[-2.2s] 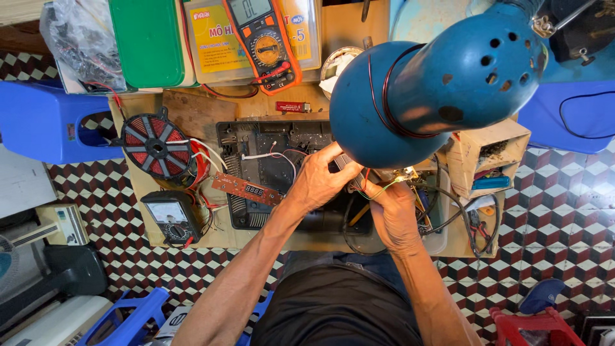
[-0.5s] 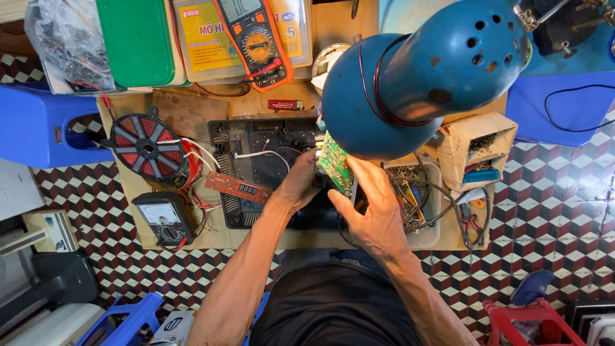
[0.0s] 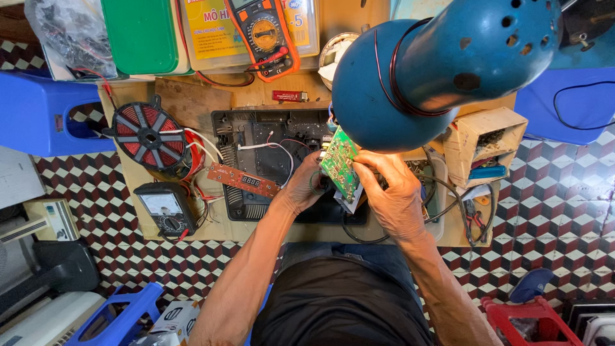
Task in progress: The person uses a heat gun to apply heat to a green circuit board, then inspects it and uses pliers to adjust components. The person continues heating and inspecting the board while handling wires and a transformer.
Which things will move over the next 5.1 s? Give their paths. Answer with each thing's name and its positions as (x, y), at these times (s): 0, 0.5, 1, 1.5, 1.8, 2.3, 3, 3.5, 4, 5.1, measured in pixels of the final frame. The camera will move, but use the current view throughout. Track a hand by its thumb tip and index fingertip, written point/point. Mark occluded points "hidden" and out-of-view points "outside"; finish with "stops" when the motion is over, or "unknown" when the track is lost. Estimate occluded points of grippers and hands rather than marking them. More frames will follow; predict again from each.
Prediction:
green circuit board with heatsink: (341, 165) (344, 163) (318, 162) (308, 156) (301, 173) (275, 153) (241, 129) stops
left hand: (333, 158)/(346, 154) (320, 157)/(346, 150) (310, 163)/(328, 160) (301, 160)/(315, 155) (283, 186)/(299, 179) (310, 187)/(297, 184) outside outside outside outside
right hand: (357, 168)/(360, 156) (356, 167)/(358, 157) (342, 182)/(345, 170) (373, 215)/(378, 199) (369, 246)/(374, 229) (537, 283)/(514, 276) outside outside outside outside

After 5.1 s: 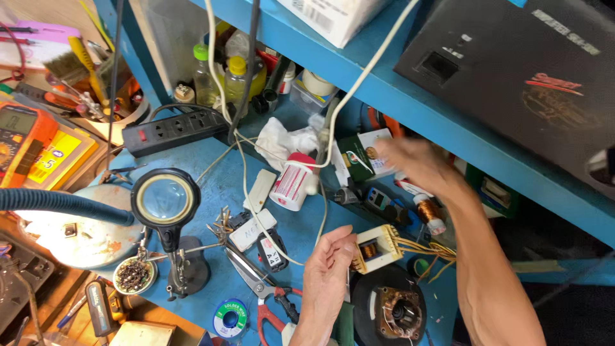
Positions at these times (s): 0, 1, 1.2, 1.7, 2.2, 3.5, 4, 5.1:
orange soldering gun with black cord: (382, 123) (385, 106) (389, 123) (388, 243) outside hidden outside hidden
left hand: (349, 243)/(351, 229) (336, 264)/(342, 255) (344, 267)/(346, 251) (350, 290)/(328, 251) outside unknown
right hand: (387, 145)/(386, 155) (394, 86)/(400, 87) (396, 118)/(402, 117) (408, 251)/(398, 248) outside outside outside outside

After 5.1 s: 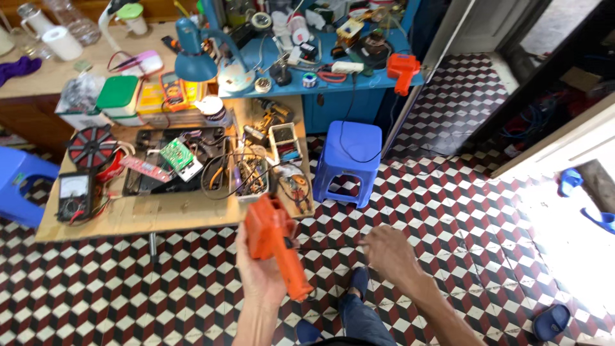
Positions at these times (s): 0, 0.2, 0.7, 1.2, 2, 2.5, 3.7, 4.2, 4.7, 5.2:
orange soldering gun with black cord: (271, 235) (272, 226) (285, 168) (297, 150) (317, 114) (339, 74) (352, 75) (349, 76) (338, 84) (303, 106)
white power strip: (347, 67) (347, 67) (347, 67) (347, 67) (377, 82) (370, 81) (372, 87) (371, 93) (368, 76) (363, 84)
left hand: (242, 225)/(268, 207) (242, 215)/(268, 199) (257, 160)/(278, 150) (273, 143)/(287, 139) (294, 104)/(305, 108) (320, 67)/(334, 65) (334, 74)/(346, 67) (332, 76)/(343, 70) (316, 81)/(325, 83) (298, 104)/(297, 113)
right hand: (360, 246)/(364, 247) (391, 202)/(406, 208) (396, 98)/(386, 100) (380, 76)/(382, 80) (391, 72)/(392, 73) (379, 72)/(383, 71) (380, 80)/(382, 82) (375, 88)/(375, 88) (372, 68)/(374, 68) (321, 127)/(325, 93)

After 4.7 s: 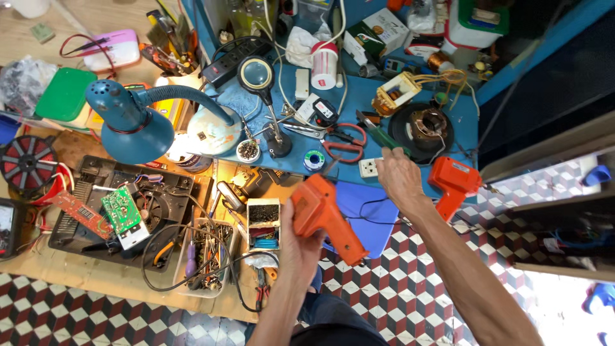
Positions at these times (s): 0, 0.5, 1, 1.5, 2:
orange soldering gun with black cord: (319, 210) (247, 272) outside outside outside
white power strip: (373, 167) (364, 176) stops
left hand: (285, 204)/(303, 194) (235, 283)/(240, 268) outside outside outside/(91, 345)
right hand: (381, 163)/(384, 162) (267, 309)/(282, 270) outside outside outside

